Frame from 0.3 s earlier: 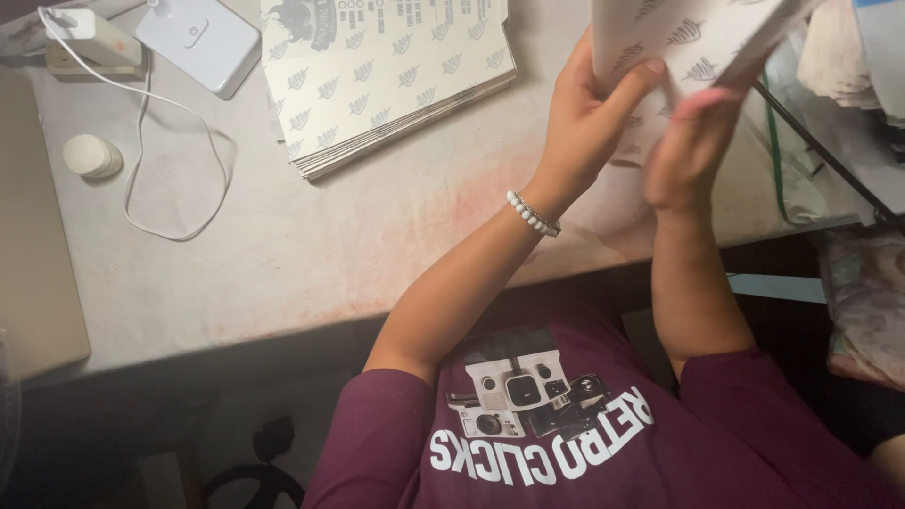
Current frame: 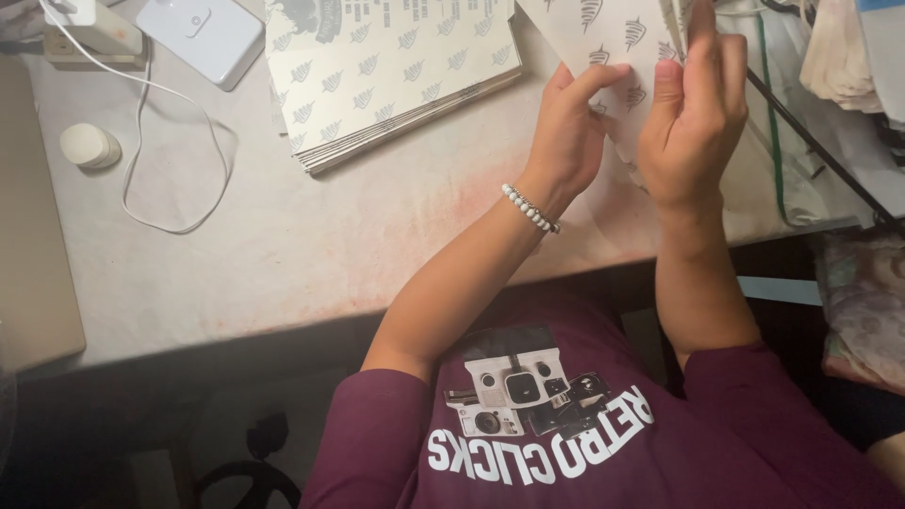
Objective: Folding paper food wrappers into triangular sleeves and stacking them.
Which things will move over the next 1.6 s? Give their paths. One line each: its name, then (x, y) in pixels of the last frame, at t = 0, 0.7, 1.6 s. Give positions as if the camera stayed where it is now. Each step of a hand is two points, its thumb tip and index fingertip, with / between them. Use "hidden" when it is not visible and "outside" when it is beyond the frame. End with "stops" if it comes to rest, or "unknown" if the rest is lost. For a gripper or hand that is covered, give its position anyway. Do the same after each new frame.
bunch of folded leaf-print paper wrappers: (633, 57) (614, 150) (675, 122)
left hand: (625, 68)/(622, 41) (597, 155)/(601, 87) (600, 153)/(723, 55)
right hand: (679, 59)/(703, 0) (610, 150)/(605, 111) (700, 82)/(714, 120)

